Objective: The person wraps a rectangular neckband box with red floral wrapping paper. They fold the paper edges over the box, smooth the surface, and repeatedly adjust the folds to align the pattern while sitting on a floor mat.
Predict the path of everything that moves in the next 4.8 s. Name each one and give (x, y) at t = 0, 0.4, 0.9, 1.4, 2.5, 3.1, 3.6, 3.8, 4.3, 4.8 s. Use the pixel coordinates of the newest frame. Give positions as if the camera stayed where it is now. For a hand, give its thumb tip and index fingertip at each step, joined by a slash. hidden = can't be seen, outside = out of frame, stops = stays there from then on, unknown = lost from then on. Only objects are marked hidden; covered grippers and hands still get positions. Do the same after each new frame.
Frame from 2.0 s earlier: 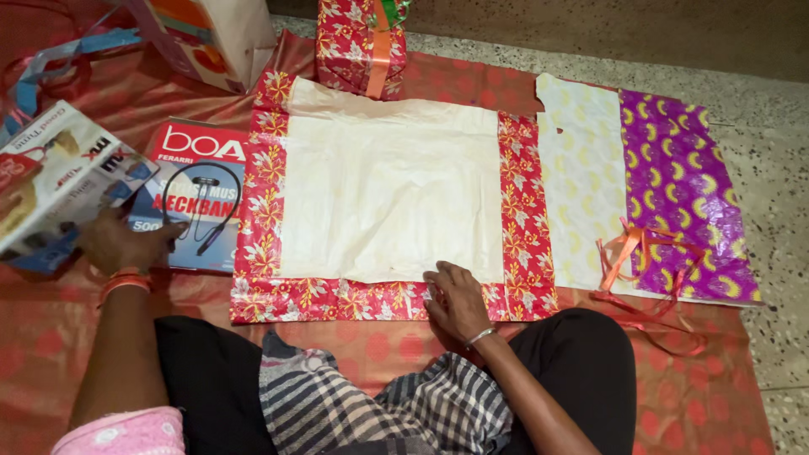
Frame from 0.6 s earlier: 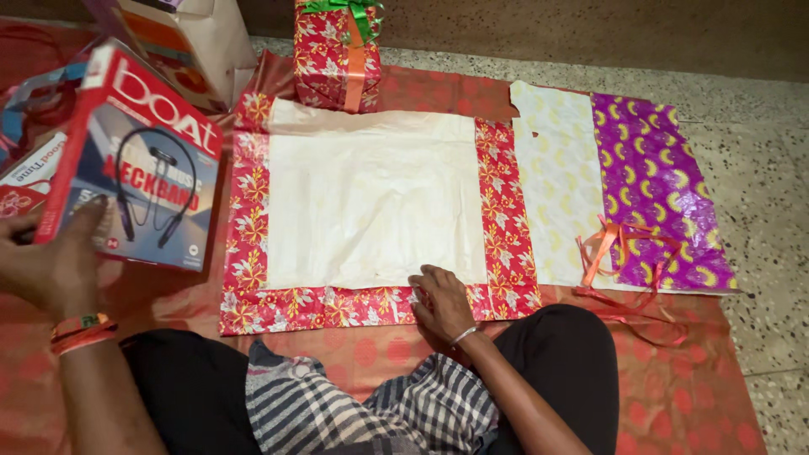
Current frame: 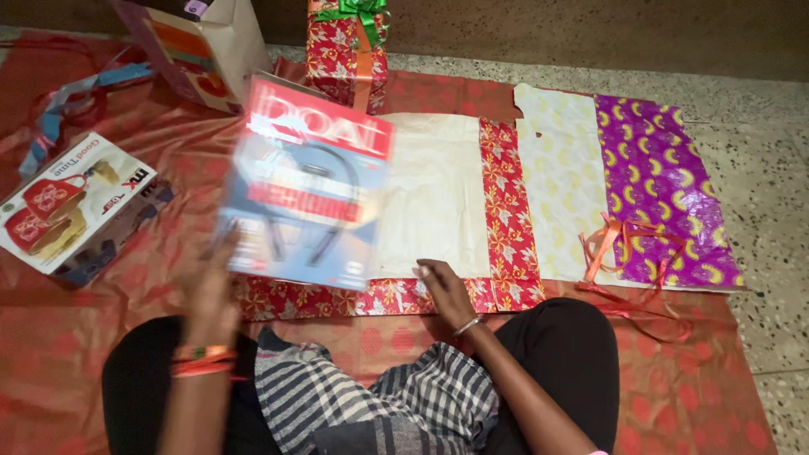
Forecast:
red and blue boAt neckband box: (307, 187) (404, 227) (400, 217) (391, 208) (390, 219) stops
red floral wrapping paper: (394, 212) (394, 212) (394, 212) (394, 212) (383, 225) (381, 212) stops
left hand: (238, 240)/(228, 236) (355, 260)/(349, 257) (372, 278)/(352, 245) (362, 272)/(346, 243) (315, 302)/(326, 295) (306, 286)/(277, 251) (273, 261)/(271, 258) (273, 259)/(270, 241) (377, 306)/(379, 265) (381, 319)/(378, 270)
right hand: (425, 272)/(422, 265) (438, 262)/(448, 242) (421, 274)/(447, 223) (432, 277)/(443, 237) (442, 301)/(440, 292) (437, 275)/(439, 272) (437, 271)/(439, 268) (437, 269)/(440, 266) (434, 274)/(438, 252) (438, 275)/(443, 258)

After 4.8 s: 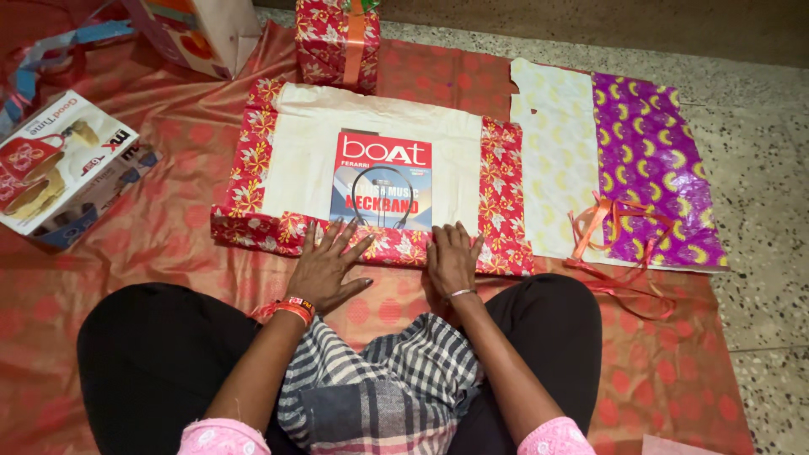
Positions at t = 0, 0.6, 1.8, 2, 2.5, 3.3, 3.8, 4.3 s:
left hand: (373, 282)/(371, 234) (374, 285)/(370, 235) (383, 275)/(368, 222) (383, 268)/(358, 216) (382, 276)/(360, 216) (378, 270)/(358, 222) (366, 252)/(352, 218) (373, 253)/(362, 224)
right hand: (431, 243)/(436, 227) (429, 245)/(436, 230) (428, 245)/(438, 232) (425, 241)/(437, 229) (424, 242)/(434, 225) (427, 238)/(439, 228) (499, 249)/(534, 242) (528, 230)/(532, 232)

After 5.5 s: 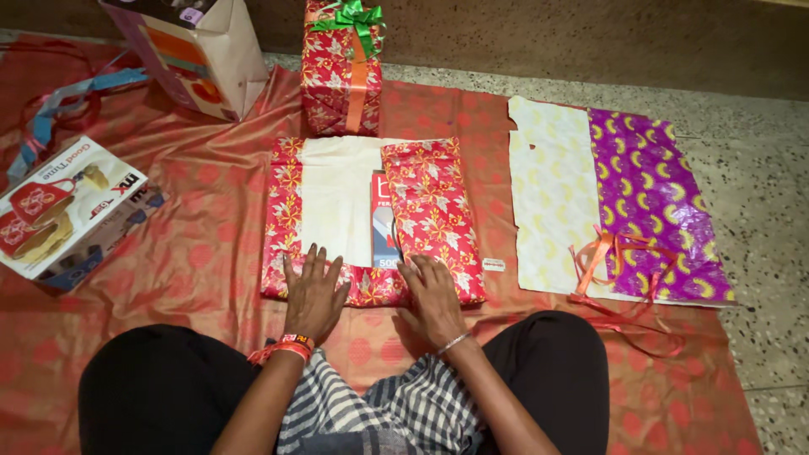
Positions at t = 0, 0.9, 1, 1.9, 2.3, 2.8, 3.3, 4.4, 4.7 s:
red floral wrapping paper: (372, 222) (398, 217) (401, 216) (391, 217) (362, 220) (370, 218) (368, 220) (418, 217) (414, 216)
left hand: (347, 283)/(337, 257) (411, 312)/(415, 278) (438, 323)/(443, 288) (455, 316)/(456, 269) (427, 303)/(432, 276) (301, 267)/(268, 224) (298, 261)/(273, 246) (446, 279)/(452, 276) (397, 246)/(398, 230)
right hand: (402, 307)/(403, 264) (526, 257)/(528, 251) (535, 263)/(534, 258) (496, 267)/(486, 266) (421, 291)/(416, 266) (408, 306)/(405, 274) (404, 311)/(403, 273) (393, 314)/(412, 286) (409, 300)/(411, 271)

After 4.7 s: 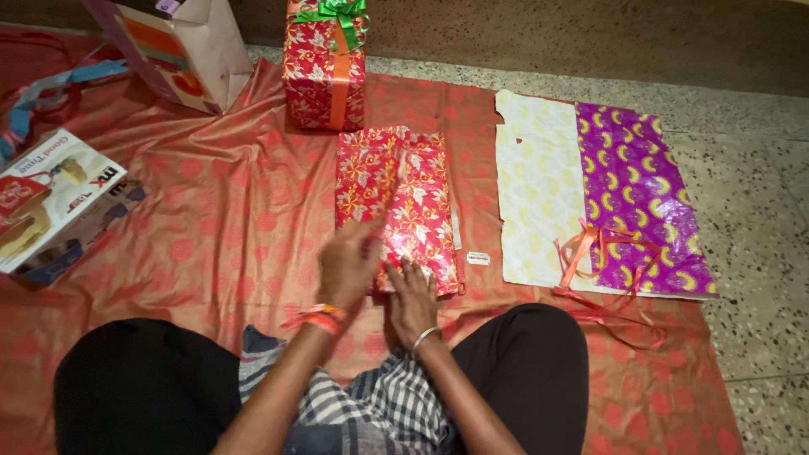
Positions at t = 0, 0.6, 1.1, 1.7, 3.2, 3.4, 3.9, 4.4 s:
left hand: (377, 241)/(378, 224) (261, 261)/(229, 259) (380, 317)/(389, 284) (383, 285)/(378, 261) (382, 253)/(381, 239) (379, 268)/(395, 239) (435, 301)/(429, 259) (420, 318)/(417, 257)
right hand: (393, 295)/(395, 266) (526, 255)/(557, 266) (437, 282)/(447, 252) (435, 271)/(439, 249) (451, 250)/(454, 245) (451, 250)/(454, 244) (449, 249)/(454, 244) (415, 299)/(413, 263)

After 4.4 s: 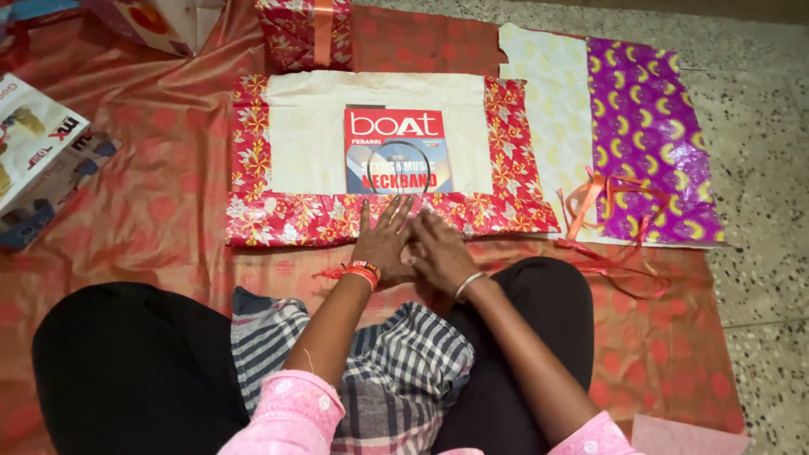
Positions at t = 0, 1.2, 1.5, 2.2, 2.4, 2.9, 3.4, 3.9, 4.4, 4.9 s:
red floral wrapping paper: (386, 159) (384, 161) (384, 158) (386, 162) (385, 162) (386, 160) (388, 160) (390, 158) (391, 159) (425, 159)
left hand: (421, 274)/(418, 212) (425, 283)/(424, 211) (425, 282)/(423, 210) (385, 270)/(386, 211) (330, 261)/(318, 200) (255, 217)/(223, 224) (263, 213)/(255, 206) (284, 210)/(288, 204) (277, 203)/(284, 198) (367, 195)/(349, 167)
right hand: (416, 255)/(414, 218) (559, 203)/(566, 194) (467, 213)/(468, 192) (421, 235)/(413, 207) (419, 236)/(413, 207) (420, 235)/(412, 206) stops

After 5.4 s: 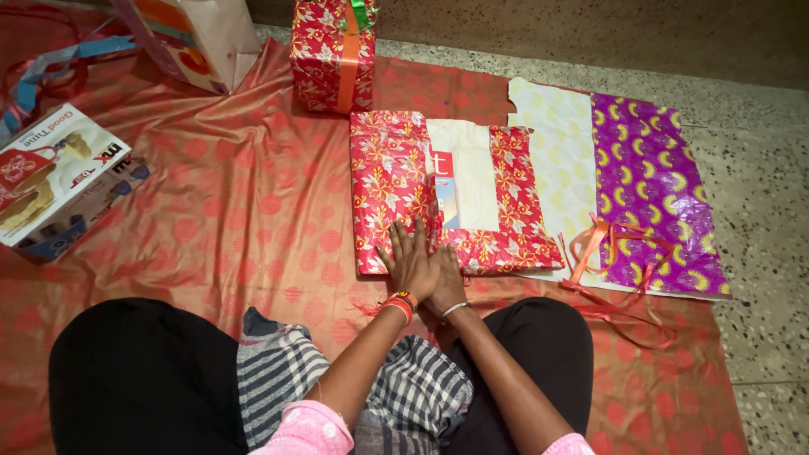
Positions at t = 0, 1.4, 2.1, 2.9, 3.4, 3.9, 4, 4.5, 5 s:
red floral wrapping paper: (449, 195) (399, 198) stops
left hand: (440, 250)/(413, 217) (429, 272)/(413, 235) (432, 273)/(415, 233) (433, 272)/(431, 237) (441, 286)/(425, 234) (443, 289)/(422, 233) (443, 291)/(425, 234) (446, 296)/(436, 234) (447, 299)/(434, 237)
right hand: (414, 276)/(423, 257) (438, 267)/(442, 231) (454, 261)/(487, 247) (454, 248)/(458, 242) (449, 252)/(452, 250) (457, 246)/(459, 245) (458, 244)/(461, 241) (460, 241)/(464, 239) (454, 242)/(460, 238)

